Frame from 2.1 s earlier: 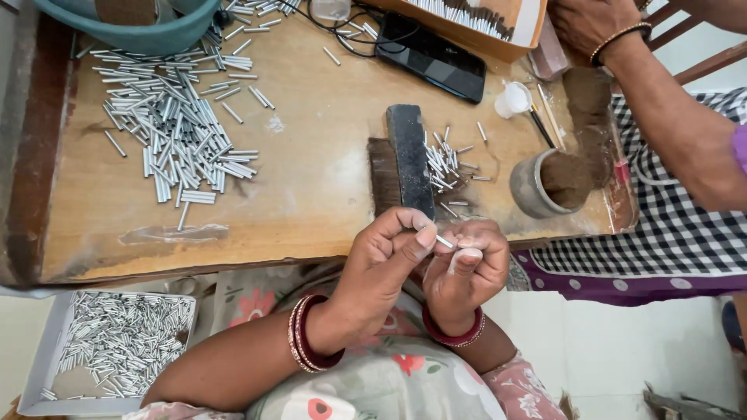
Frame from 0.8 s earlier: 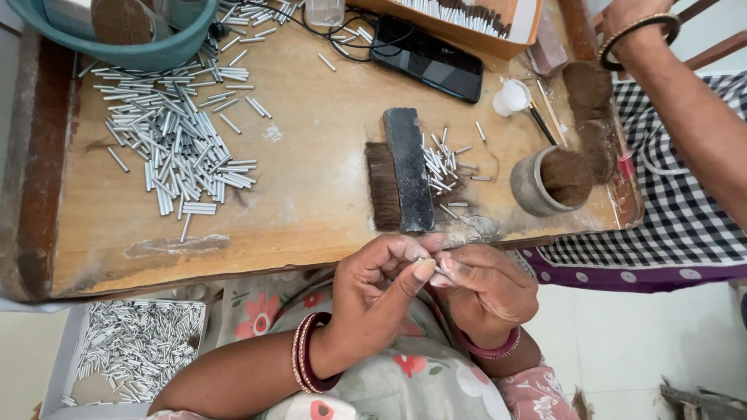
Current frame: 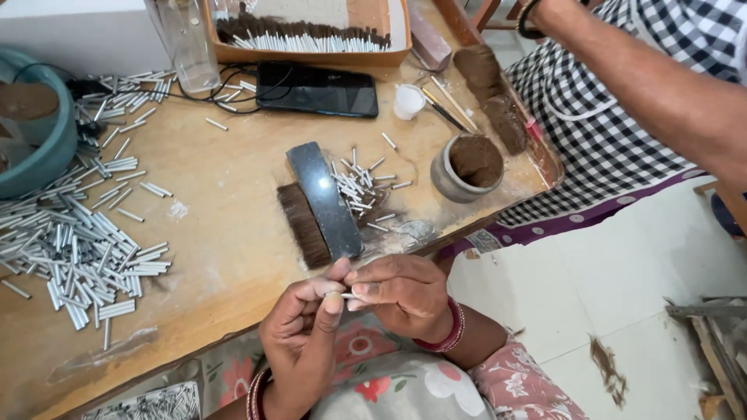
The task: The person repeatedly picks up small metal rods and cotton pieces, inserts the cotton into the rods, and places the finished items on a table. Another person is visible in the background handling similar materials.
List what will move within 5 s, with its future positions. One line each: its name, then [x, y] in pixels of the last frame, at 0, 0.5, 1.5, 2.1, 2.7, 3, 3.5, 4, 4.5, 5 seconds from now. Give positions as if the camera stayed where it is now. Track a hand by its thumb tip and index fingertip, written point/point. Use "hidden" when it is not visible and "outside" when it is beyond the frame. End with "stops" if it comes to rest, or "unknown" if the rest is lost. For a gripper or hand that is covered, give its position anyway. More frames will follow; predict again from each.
small silver metal tube: hidden hidden hidden hidden hidden hidden hidden [350, 260] [353, 275] [355, 283]
left hand: [335, 302]/[338, 290] [309, 277]/[286, 199] [287, 276]/[266, 242] [296, 277]/[283, 262] [324, 287]/[319, 291] [290, 265]/[287, 261] [102, 202]/[107, 191] [332, 262]/[337, 258] [330, 274]/[341, 268] [332, 289]/[342, 279]
right hand: [356, 294]/[361, 288] [341, 248]/[339, 222] [310, 253]/[315, 253] [337, 264]/[346, 253] [335, 292]/[339, 270] [349, 273]/[357, 267] [373, 264]/[379, 254] [374, 270]/[374, 256] [365, 284]/[381, 269] [362, 288]/[378, 276]

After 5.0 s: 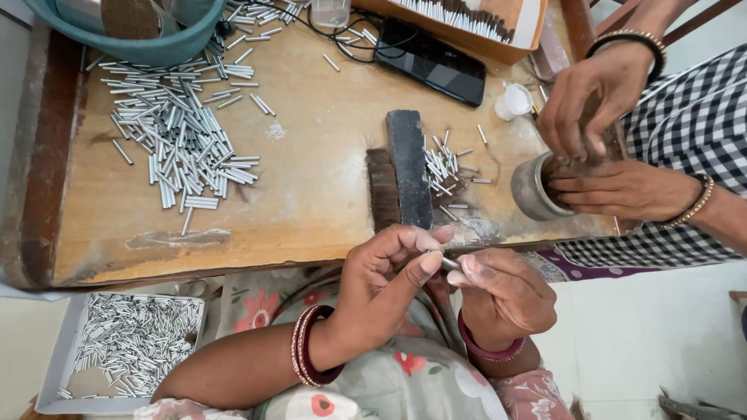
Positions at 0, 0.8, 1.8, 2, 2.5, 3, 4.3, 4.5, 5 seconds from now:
left hand: [429, 260]/[437, 254] [427, 262]/[432, 251] [381, 241]/[380, 213] [386, 239]/[380, 226] [422, 258]/[412, 249] [427, 260]/[420, 264] [446, 244]/[451, 244] [443, 249]/[448, 248] [445, 265]/[450, 258]
right hand: [452, 270]/[472, 264] [452, 248]/[461, 241] [398, 222]/[404, 224] [401, 226]/[406, 227] [437, 258]/[447, 251] [428, 264]/[436, 254] [485, 268]/[480, 254] [481, 273]/[482, 258] [458, 281]/[485, 265]

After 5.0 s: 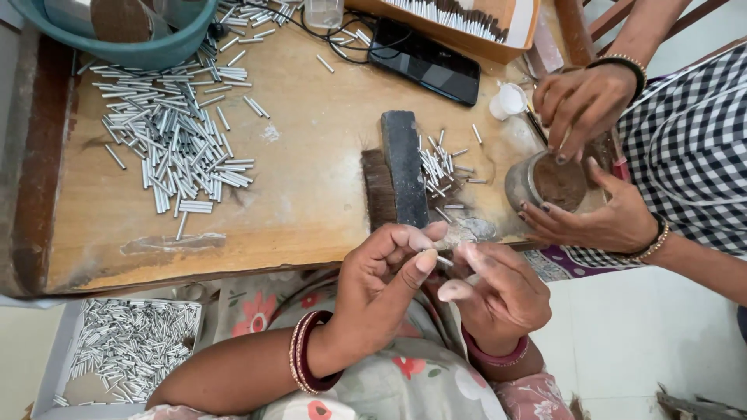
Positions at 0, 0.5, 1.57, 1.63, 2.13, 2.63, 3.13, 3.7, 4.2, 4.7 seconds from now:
right hand: [442, 277]/[469, 260] [451, 263]/[460, 262] [486, 186]/[502, 178] [484, 196]/[498, 189] [487, 205]/[501, 204] [475, 208]/[488, 205] [480, 209]/[494, 206] [493, 213]/[503, 206] [584, 216]/[561, 197] [575, 274]/[628, 260]

